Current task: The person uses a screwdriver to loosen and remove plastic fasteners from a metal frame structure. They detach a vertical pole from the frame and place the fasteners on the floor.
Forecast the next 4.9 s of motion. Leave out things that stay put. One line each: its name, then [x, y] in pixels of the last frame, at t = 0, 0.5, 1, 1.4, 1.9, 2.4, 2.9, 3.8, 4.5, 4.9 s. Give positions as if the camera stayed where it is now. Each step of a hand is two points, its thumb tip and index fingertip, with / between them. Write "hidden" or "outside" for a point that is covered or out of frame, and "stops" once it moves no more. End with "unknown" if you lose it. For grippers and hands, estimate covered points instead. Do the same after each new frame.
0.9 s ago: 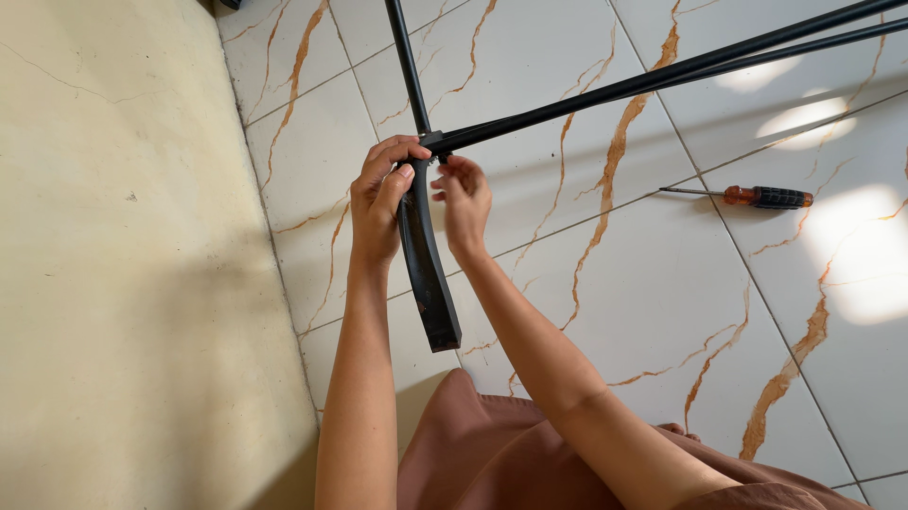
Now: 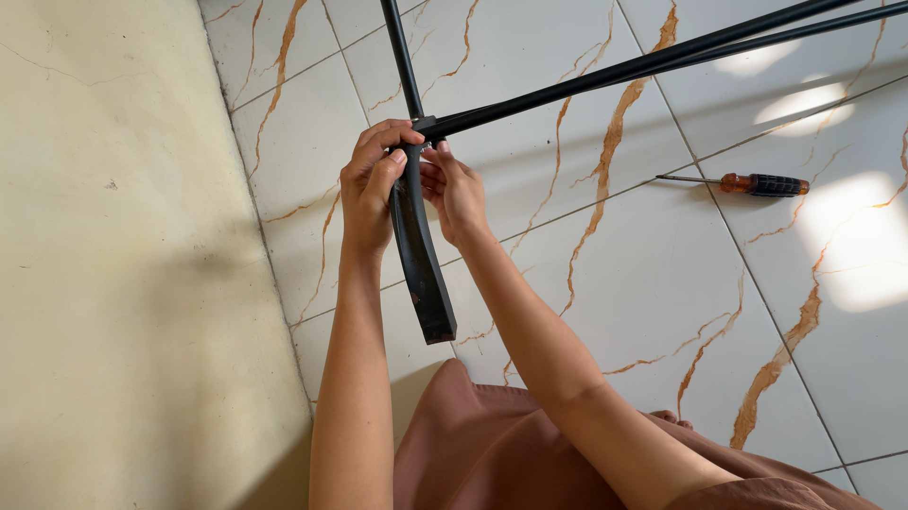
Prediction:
left hand: [396, 159]/[417, 145] [310, 120]/[331, 75] [263, 123]/[316, 76] [278, 115]/[329, 74] [276, 112]/[329, 73] [278, 115]/[328, 77] [280, 113]/[330, 75] [289, 103]/[339, 68] [317, 106]/[368, 75] [326, 93]/[379, 57]
right hand: [443, 148]/[422, 155] [430, 154]/[414, 160] [433, 147]/[417, 156] [440, 153]/[415, 159] [444, 150]/[428, 155] [445, 151]/[428, 157] [431, 151]/[405, 161] [461, 149]/[437, 149] [443, 148]/[434, 152] [449, 145]/[441, 143]

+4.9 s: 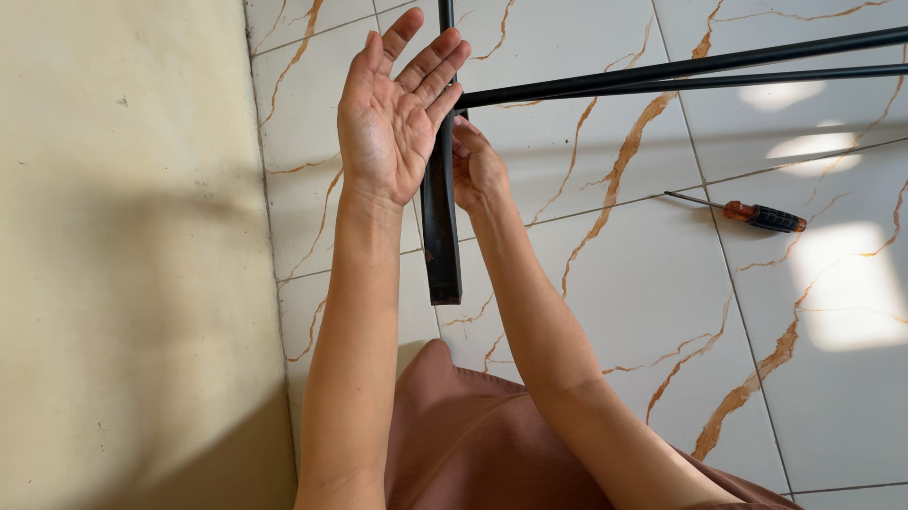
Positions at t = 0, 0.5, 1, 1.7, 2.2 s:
small silver hex key: hidden hidden [457, 136] [461, 137] [501, 180]
left hand: [366, 42]/[418, 16] [439, 81]/[436, 58] [449, 115]/[437, 131] [456, 109]/[446, 124] [477, 120]/[462, 133]
right hand: [459, 124]/[451, 122] [455, 140]/[455, 143] [479, 134]/[471, 130] [495, 135]/[482, 143] [503, 158]/[487, 163]

